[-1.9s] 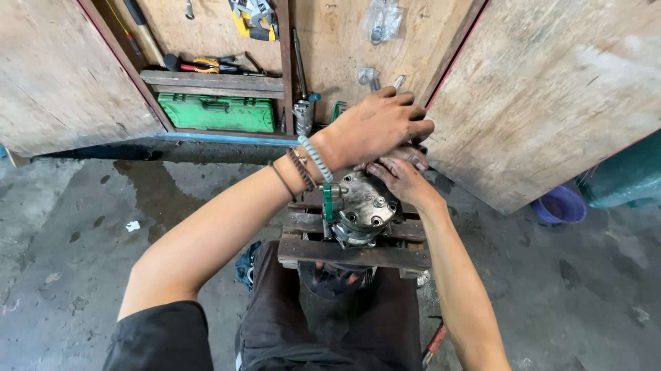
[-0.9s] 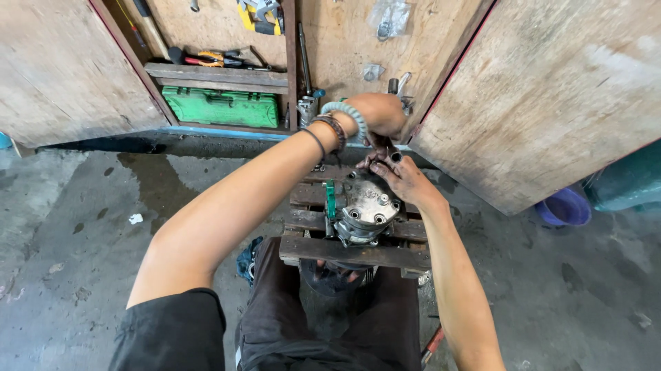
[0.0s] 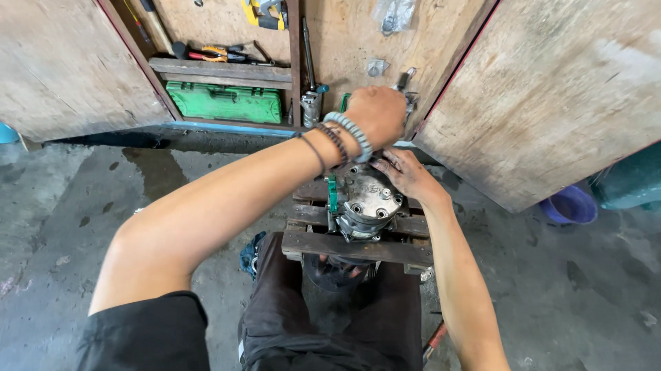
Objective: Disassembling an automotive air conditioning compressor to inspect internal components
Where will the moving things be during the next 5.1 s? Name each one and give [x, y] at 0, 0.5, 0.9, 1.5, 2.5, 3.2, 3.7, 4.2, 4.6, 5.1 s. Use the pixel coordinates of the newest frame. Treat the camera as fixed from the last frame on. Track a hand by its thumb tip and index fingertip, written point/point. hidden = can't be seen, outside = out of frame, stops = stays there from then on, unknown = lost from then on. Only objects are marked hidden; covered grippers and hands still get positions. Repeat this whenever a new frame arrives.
Y-shaped socket wrench: [393, 118] [387, 123] [400, 119] [389, 121] [386, 127] [389, 124] [393, 127] [397, 122] [390, 123] [386, 68]
left hand: [395, 119]/[389, 117] [369, 116]/[394, 125] [388, 111]/[391, 106] [381, 130]/[388, 127] [377, 129]/[395, 125] [388, 99]/[384, 53] [393, 105]/[369, 121] [400, 101]/[388, 103] [383, 108]/[384, 110] [392, 111]/[372, 95]
right hand: [363, 161]/[373, 166] [368, 160]/[366, 156] [366, 164]/[366, 156] [372, 162]/[365, 156] [372, 162]/[367, 155] [371, 163]/[366, 157] [374, 160]/[370, 156] [375, 159]/[370, 151] [372, 154]/[367, 150] [387, 161]/[382, 137]

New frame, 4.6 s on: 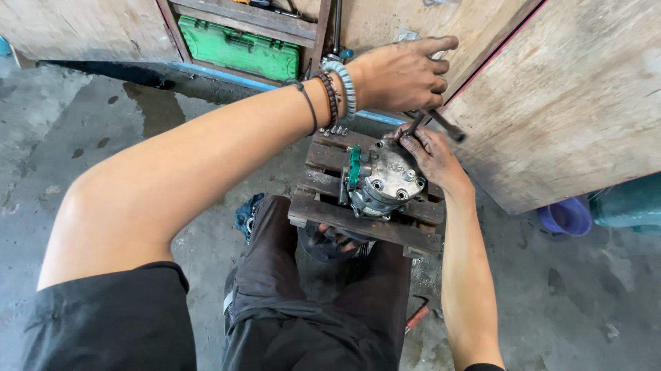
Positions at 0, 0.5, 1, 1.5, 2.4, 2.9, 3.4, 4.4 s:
Y-shaped socket wrench: [428, 110] [437, 50] [454, 58] [468, 61] [433, 115] [460, 79] [456, 64] [446, 83]
left hand: [423, 94]/[423, 96] [433, 97]/[415, 78] [431, 91]/[418, 94] [443, 99]/[431, 94] [430, 101]/[412, 106] [440, 108]/[430, 102] [434, 96]/[423, 92] [452, 89]/[417, 92]
right hand: [401, 141]/[396, 136] [412, 151]/[411, 125] [405, 154]/[403, 135] [400, 151]/[397, 140] [396, 154]/[395, 146] [406, 156]/[414, 142] [406, 150]/[409, 133] [448, 143]/[454, 122]

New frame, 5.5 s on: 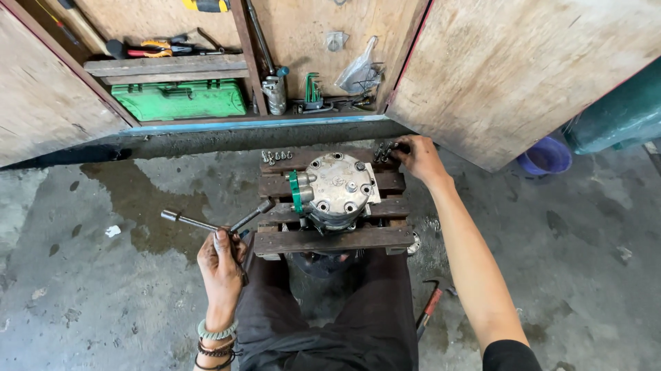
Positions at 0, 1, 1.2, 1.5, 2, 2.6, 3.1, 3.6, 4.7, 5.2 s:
Y-shaped socket wrench: [226, 233] [237, 240] [236, 240] [237, 206] [378, 136] [382, 136] [380, 127] [369, 144] [389, 147] [372, 142]
left hand: [222, 232]/[237, 242] [234, 241]/[247, 248] [233, 242]/[247, 252] [245, 205]/[249, 224] [359, 132]/[350, 133] [370, 124]/[368, 130] [363, 134]/[352, 133] [377, 121]/[360, 125] [366, 131]/[349, 135] [374, 112]/[368, 130]
right hand: [397, 155]/[398, 142] [394, 158]/[398, 148] [395, 162]/[396, 142] [405, 138]/[410, 121] [364, 167]/[353, 146] [366, 166]/[367, 157] [367, 159]/[371, 159] [369, 160]/[366, 157] [357, 166]/[360, 167] [355, 162]/[370, 176]

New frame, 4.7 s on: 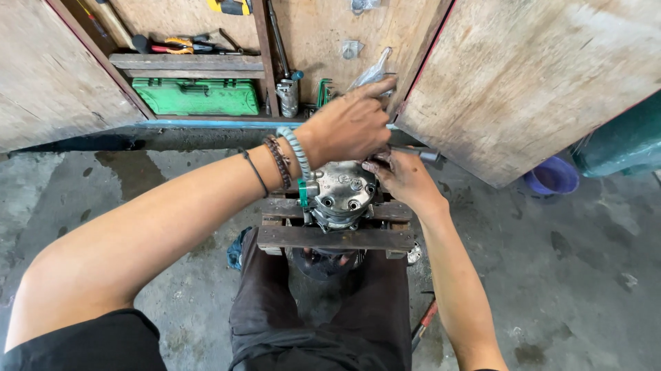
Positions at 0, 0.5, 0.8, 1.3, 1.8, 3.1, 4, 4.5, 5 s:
Y-shaped socket wrench: [398, 147] [382, 142] [378, 138] [396, 129] [371, 131] [378, 138] [386, 102] [383, 144] [401, 120]
left hand: [376, 131]/[360, 134] [385, 114]/[379, 131] [379, 132]/[372, 112] [381, 128]/[363, 132] [384, 119]/[375, 143] [383, 122]/[360, 117] [396, 137]/[374, 128] [374, 128]/[393, 118] [385, 131]/[366, 134]
right hand: [365, 164]/[368, 166] [364, 160]/[378, 174] [367, 161]/[374, 170] [359, 164]/[362, 163] [359, 163]/[373, 171] [362, 166]/[366, 165] [370, 156]/[382, 173] [361, 160]/[377, 174] [367, 165]/[371, 167]

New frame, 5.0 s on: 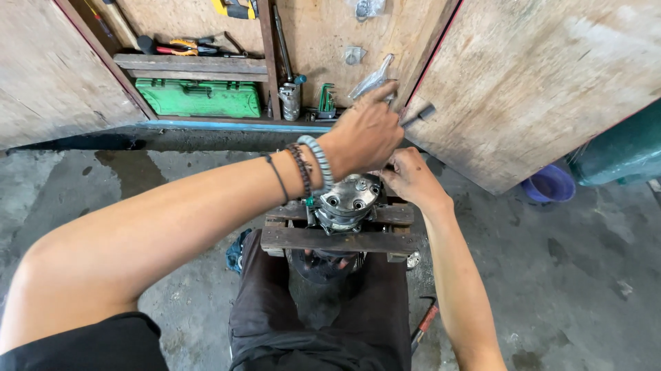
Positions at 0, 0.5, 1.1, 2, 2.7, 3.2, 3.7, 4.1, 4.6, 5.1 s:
Y-shaped socket wrench: [405, 125] [382, 136] [396, 134] [387, 144] [386, 142] [389, 144] [394, 96] [384, 143] [401, 130] [381, 143]
left hand: [389, 135]/[370, 138] [392, 115]/[368, 134] [384, 135]/[370, 132] [376, 138]/[389, 134] [394, 119]/[378, 137] [377, 135]/[389, 131] [398, 129]/[385, 129] [387, 132]/[396, 104] [390, 138]/[374, 135] [391, 125]/[371, 123]

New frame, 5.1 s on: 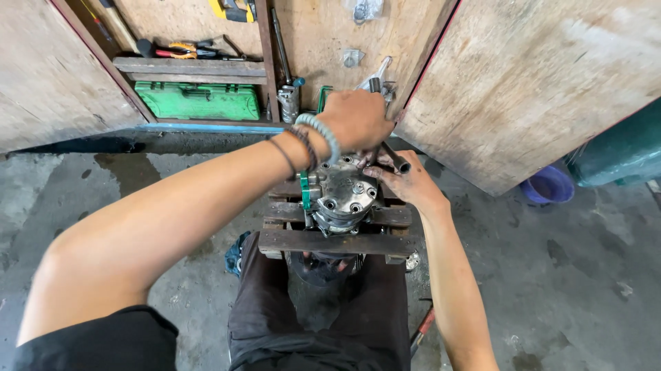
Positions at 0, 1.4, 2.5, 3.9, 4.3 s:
Y-shaped socket wrench: [380, 141] [385, 139] [397, 108] [396, 137] [388, 145]
left hand: [390, 123]/[370, 121] [407, 122]/[391, 141] [374, 137]/[385, 109] [391, 135]/[368, 122] [394, 125]/[378, 139]

